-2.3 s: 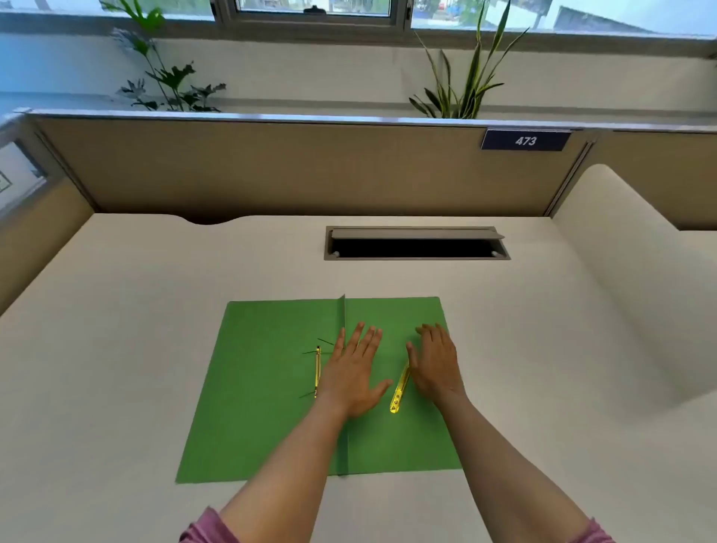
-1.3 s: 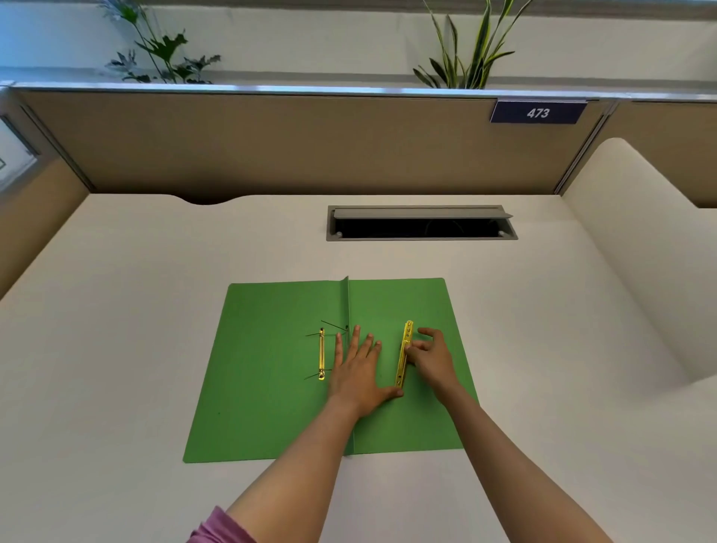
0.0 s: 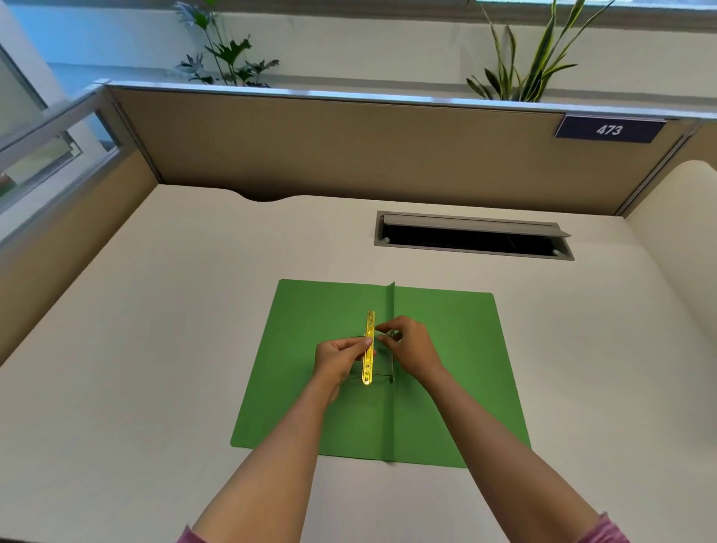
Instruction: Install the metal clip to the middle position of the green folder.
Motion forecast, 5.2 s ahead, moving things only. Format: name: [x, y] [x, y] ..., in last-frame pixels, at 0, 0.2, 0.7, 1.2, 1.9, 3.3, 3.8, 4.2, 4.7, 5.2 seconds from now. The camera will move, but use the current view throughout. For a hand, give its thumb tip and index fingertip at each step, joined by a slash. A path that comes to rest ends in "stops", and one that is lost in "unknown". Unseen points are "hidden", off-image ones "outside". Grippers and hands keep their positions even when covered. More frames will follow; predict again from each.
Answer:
yellow metal clip bar: [369, 348] [368, 346] [372, 346] [376, 347] [376, 346] [377, 348] [378, 349] [380, 351] [390, 360] [392, 360]
left hand: [371, 345]/[369, 346] [371, 342]/[368, 344] [374, 343]/[372, 345] [379, 342]/[377, 346] [381, 341]/[379, 345] [379, 343]/[378, 348] [380, 345]/[379, 349] [383, 347]/[381, 350] [383, 354]/[380, 354] [390, 360]/[388, 352]
right hand: [379, 336]/[378, 328] [379, 332]/[378, 329] [386, 330]/[383, 331] [389, 335]/[387, 332] [382, 374]/[376, 372] [385, 374]/[384, 374] [385, 372]/[383, 371] [385, 375]/[385, 368] [402, 359]/[402, 355] [394, 359]/[404, 358]

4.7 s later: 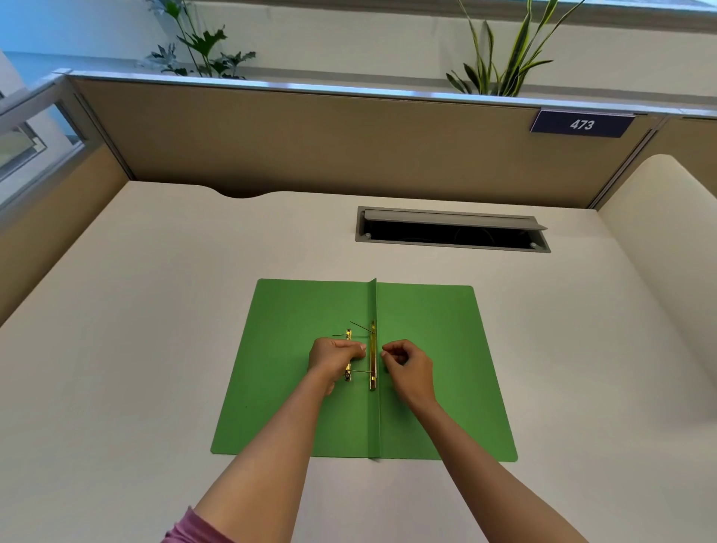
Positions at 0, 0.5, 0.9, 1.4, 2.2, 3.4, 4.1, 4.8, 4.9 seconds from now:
left hand: [365, 350]/[363, 350] [372, 356]/[370, 348] [381, 366]/[378, 339] stops
right hand: [384, 355]/[384, 351] [377, 354]/[387, 354] [379, 357]/[390, 354] [380, 354]/[385, 341] [371, 332]/[376, 326] [368, 316]/[373, 315] [374, 356]/[380, 360] [389, 379]/[378, 380] [387, 379]/[376, 375]

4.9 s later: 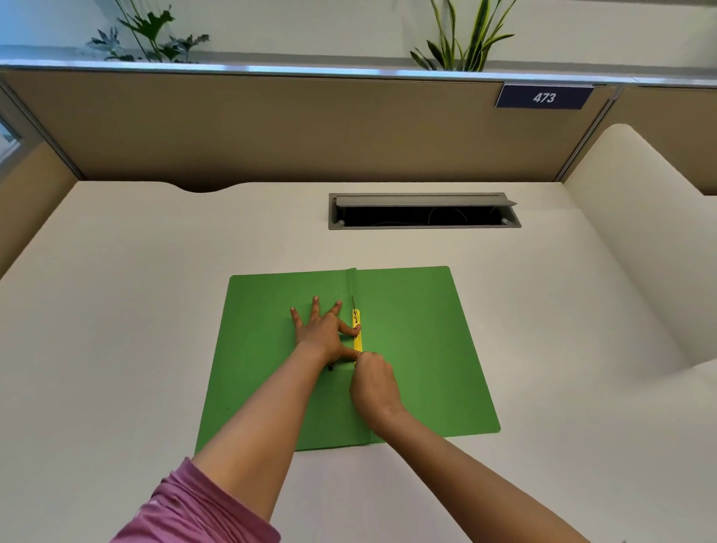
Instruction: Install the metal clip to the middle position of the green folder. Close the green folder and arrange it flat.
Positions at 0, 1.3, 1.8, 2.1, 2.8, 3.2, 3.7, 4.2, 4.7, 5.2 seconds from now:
green folder: [351, 354] [351, 354] [351, 354] [351, 354] [351, 354] [351, 354] [351, 354] [347, 356] [349, 351] [380, 351]
left hand: [363, 355]/[358, 332] [367, 358]/[358, 331] [366, 358]/[358, 330] [366, 358]/[359, 328] [286, 334]/[258, 331] [244, 359]/[208, 365] [226, 354]/[199, 366] [200, 290]/[216, 318] [254, 266]/[297, 291] [328, 303]/[340, 314]
right hand: [370, 365]/[359, 363] [370, 378]/[366, 384] [361, 390]/[364, 386] [381, 371]/[383, 365] [400, 366]/[412, 335] [400, 366]/[411, 337] [400, 368]/[411, 339] [401, 367]/[411, 339] [401, 366]/[413, 337] [428, 301]/[427, 298]

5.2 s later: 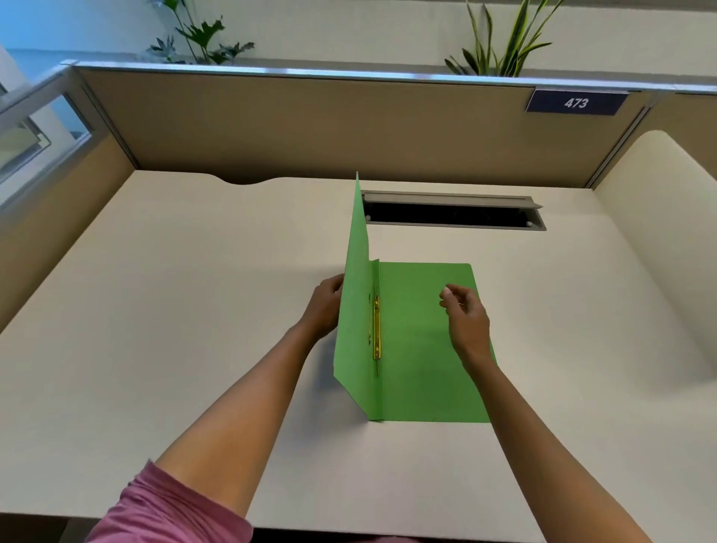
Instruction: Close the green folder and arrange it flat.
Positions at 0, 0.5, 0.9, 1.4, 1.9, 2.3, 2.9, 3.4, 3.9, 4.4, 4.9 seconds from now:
green folder: [398, 334] [430, 323] [440, 328] [436, 340] [434, 341] [434, 341] [425, 325] [373, 289] [305, 262] [279, 255] [276, 254]
left hand: [352, 285]/[362, 296] [399, 309]/[394, 303] [405, 330]/[397, 311] [402, 336]/[395, 317] [402, 332]/[391, 311] [385, 316]/[370, 311] [386, 318]/[384, 300] [333, 287]/[328, 275] [276, 265]/[254, 259] [258, 262]/[223, 241] [266, 269]/[226, 241]
right hand: [447, 289]/[446, 287] [470, 244]/[458, 252] [489, 286]/[494, 269] [472, 334]/[490, 312] [460, 348]/[478, 325] [461, 347]/[479, 325] [458, 337]/[496, 313] [414, 305]/[417, 298] [342, 277]/[350, 269] [300, 283]/[329, 252] [295, 283]/[329, 249]

